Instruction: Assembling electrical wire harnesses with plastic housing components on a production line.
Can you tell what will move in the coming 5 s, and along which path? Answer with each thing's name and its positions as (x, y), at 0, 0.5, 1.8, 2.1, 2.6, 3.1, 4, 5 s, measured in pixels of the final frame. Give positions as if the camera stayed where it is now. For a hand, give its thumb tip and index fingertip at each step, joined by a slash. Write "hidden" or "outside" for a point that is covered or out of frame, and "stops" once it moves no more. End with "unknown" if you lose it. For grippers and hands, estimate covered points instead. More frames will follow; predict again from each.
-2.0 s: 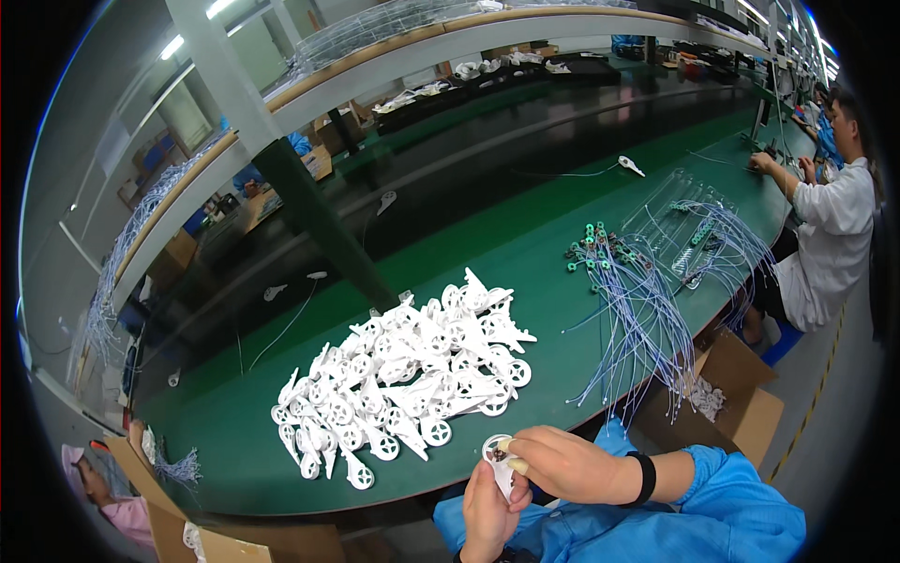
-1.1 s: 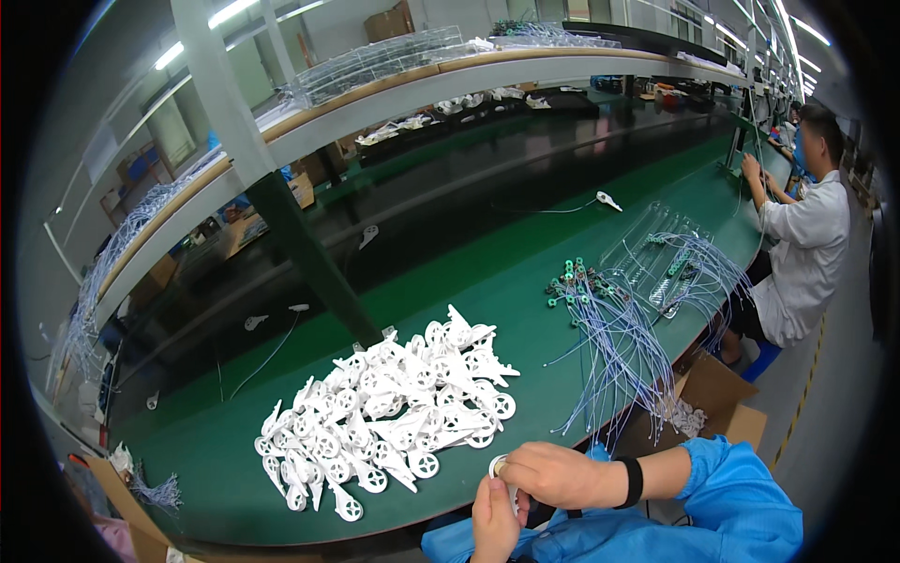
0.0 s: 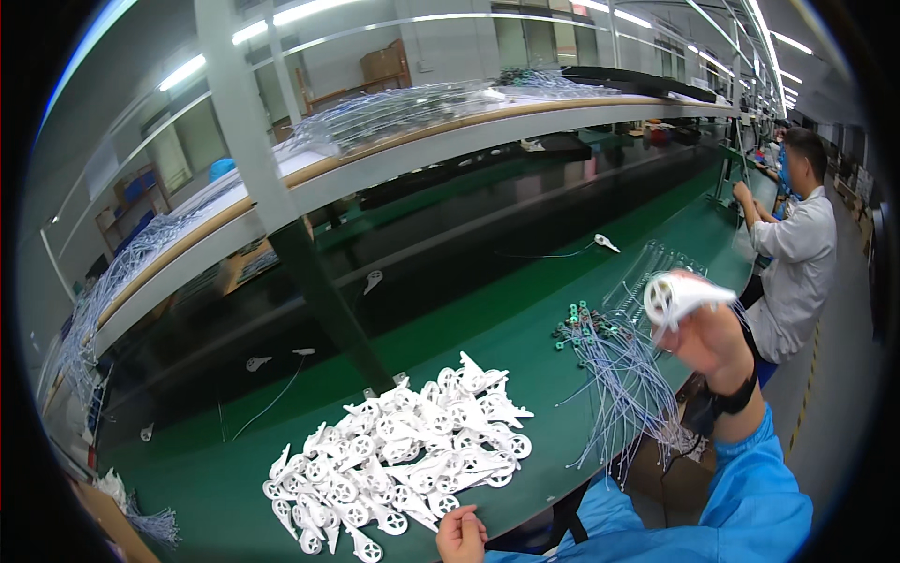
white plastic housing with wire: (681, 297) (539, 524) (556, 500) (512, 421) (449, 300) stops
bunch of blue-white wires with small boards: (681, 324) (681, 324) (681, 324) (681, 324) (681, 324) (694, 327) (756, 269) (641, 490)
left hand: (470, 515)/(476, 508) (479, 519)/(479, 512) (531, 489)/(528, 487) (478, 418)/(480, 424) (432, 277)/(437, 268) (558, 434)/(559, 426) (542, 506)/(547, 503) (609, 492)/(606, 469)
right hand: (691, 293)/(670, 286) (559, 513)/(543, 514) (596, 493)/(583, 490) (598, 504)/(585, 499) (643, 499)/(633, 488) (679, 356)/(675, 342) (783, 251)/(783, 243) (667, 534)/(665, 528)

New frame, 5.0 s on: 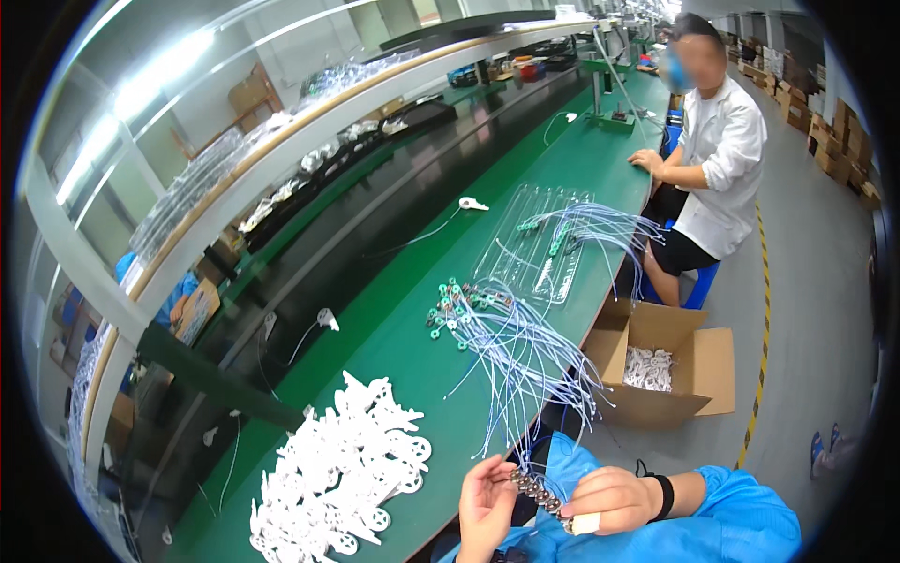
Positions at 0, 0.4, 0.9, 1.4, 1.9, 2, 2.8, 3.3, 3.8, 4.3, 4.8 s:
bunch of blue-white wires with small boards: (534, 481) (511, 489) (510, 511) (469, 508) (470, 504) (470, 504) (484, 502) (484, 495) (481, 493) (489, 499) (496, 497)
left hand: (512, 483)/(502, 459) (497, 498)/(501, 479) (515, 525)/(517, 507) (468, 507)/(453, 494) (482, 503)/(445, 488) (484, 503)/(446, 488) (505, 505)/(470, 484) (497, 496)/(475, 482) (474, 497)/(452, 481) (474, 495)/(469, 483) (494, 497)/(484, 481)
right hand: (579, 526)/(570, 523) (541, 536)/(525, 537) (531, 503)/(526, 495) (509, 494)/(505, 494) (515, 504)/(502, 500) (513, 504)/(502, 500) (523, 503)/(512, 497) (506, 483)/(494, 485) (506, 489)/(494, 486) (505, 496)/(498, 494) (515, 488)/(506, 489)

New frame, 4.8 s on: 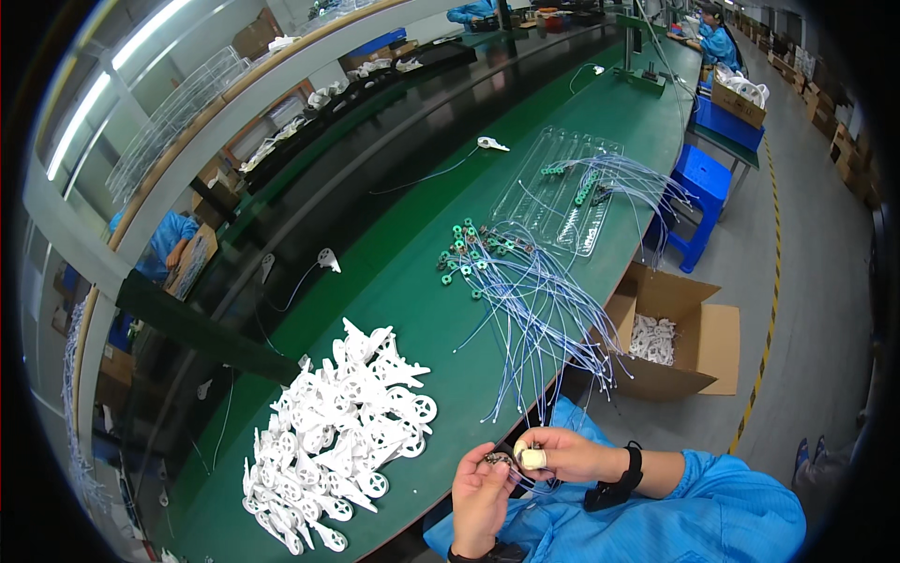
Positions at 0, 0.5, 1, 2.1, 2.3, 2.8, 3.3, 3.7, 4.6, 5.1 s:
bunch of blue-white wires with small boards: (506, 464) (516, 452) (549, 458) (542, 438) (516, 432) (466, 438) (492, 378) (504, 360) (488, 346) (490, 360)
left hand: (504, 465)/(494, 445) (509, 464)/(500, 445) (528, 464)/(531, 446) (577, 474)/(582, 476) (534, 450)/(543, 453) (484, 443)/(497, 448) (471, 349)/(498, 352) (487, 323)/(498, 326) (479, 315)/(492, 317) (489, 357)/(504, 357)
right hand: (527, 456)/(517, 456) (519, 456)/(514, 453) (551, 469)/(541, 463) (528, 454)/(515, 435) (503, 446)/(491, 440) (528, 242)/(537, 230) (501, 278)/(497, 276) (527, 361)/(509, 343) (542, 325)/(552, 314) (543, 321)/(537, 296)

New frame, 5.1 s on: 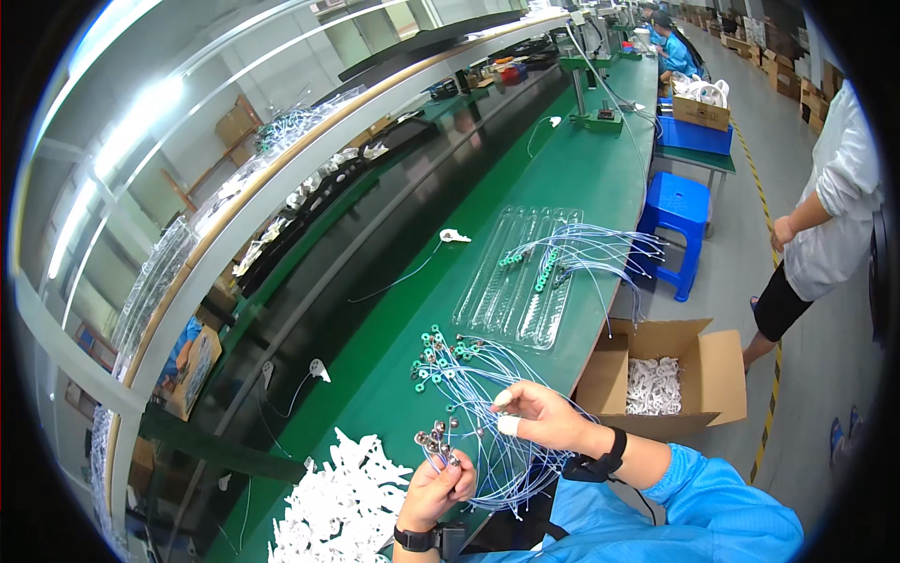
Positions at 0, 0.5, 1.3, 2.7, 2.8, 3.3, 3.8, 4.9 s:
bunch of blue-white wires with small boards: (453, 467) (444, 484) (486, 553) (470, 487) (472, 483) (495, 446) (440, 416) (408, 441)
left hand: (451, 465)/(466, 463) (456, 482)/(456, 463) (495, 544)/(497, 547) (452, 464)/(454, 457) (450, 457)/(460, 454) (464, 416)/(482, 414) (343, 348)/(363, 353) (324, 380)/(333, 387)
right hand: (503, 424)/(496, 401) (455, 479)/(442, 457) (455, 548)/(436, 543) (486, 424)/(486, 415) (504, 404)/(503, 394) (503, 446)/(493, 427) (549, 474)/(533, 466) (518, 452)/(498, 441)

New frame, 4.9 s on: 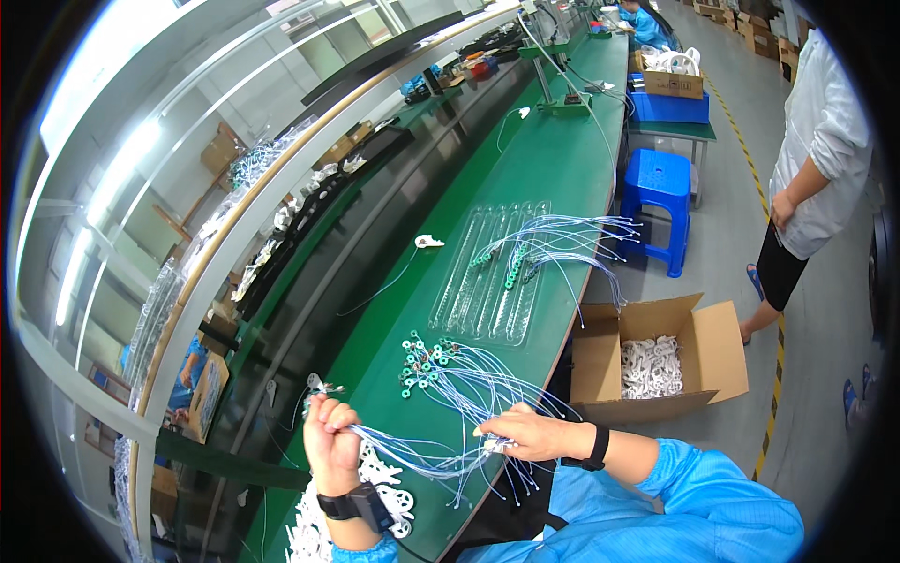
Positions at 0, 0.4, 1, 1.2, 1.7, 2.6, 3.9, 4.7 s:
bunch of blue-white wires with small boards: (387, 443) (399, 443) (474, 391) stops
bunch of blue-white wires with small boards: (505, 241) (505, 241) (505, 241) (505, 241) (505, 241) (499, 255) (534, 452) (509, 490)
left hand: (310, 393)/(317, 399) (315, 373)/(321, 380) (412, 360)/(414, 361) (410, 389)/(400, 380) (522, 434)/(521, 417) (475, 448)/(477, 441) (508, 449)/(515, 444) (515, 501)/(502, 482)
right hand: (498, 448)/(477, 438) (523, 450)/(505, 442) (560, 435)/(548, 412) (589, 430)/(577, 409) (515, 382)/(517, 382) (507, 257)/(499, 249) (566, 463)/(548, 437) (527, 497)/(523, 481)

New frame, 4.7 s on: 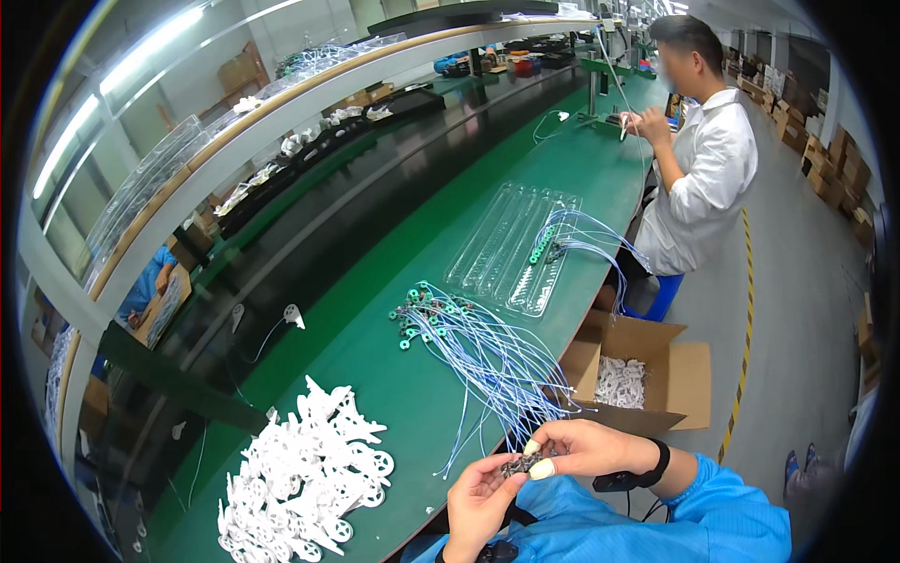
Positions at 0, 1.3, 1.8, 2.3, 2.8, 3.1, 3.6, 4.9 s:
bunch of blue-white wires with small boards: (522, 462) (531, 466) (519, 458) (524, 442) (528, 443) (531, 441) (504, 464) (587, 409)
left hand: (520, 476)/(508, 454) (526, 475)/(517, 460) (516, 462)/(512, 449) (520, 448)/(520, 439) (521, 448)/(527, 439) (522, 449)/(526, 437) (511, 473)/(505, 461) (578, 445)/(575, 439)
right hand: (537, 471)/(529, 456) (545, 468)/(537, 457) (532, 464)/(521, 459) (532, 447)/(521, 453) (535, 445)/(526, 453) (540, 437)/(532, 452) (512, 461)/(497, 463) unknown

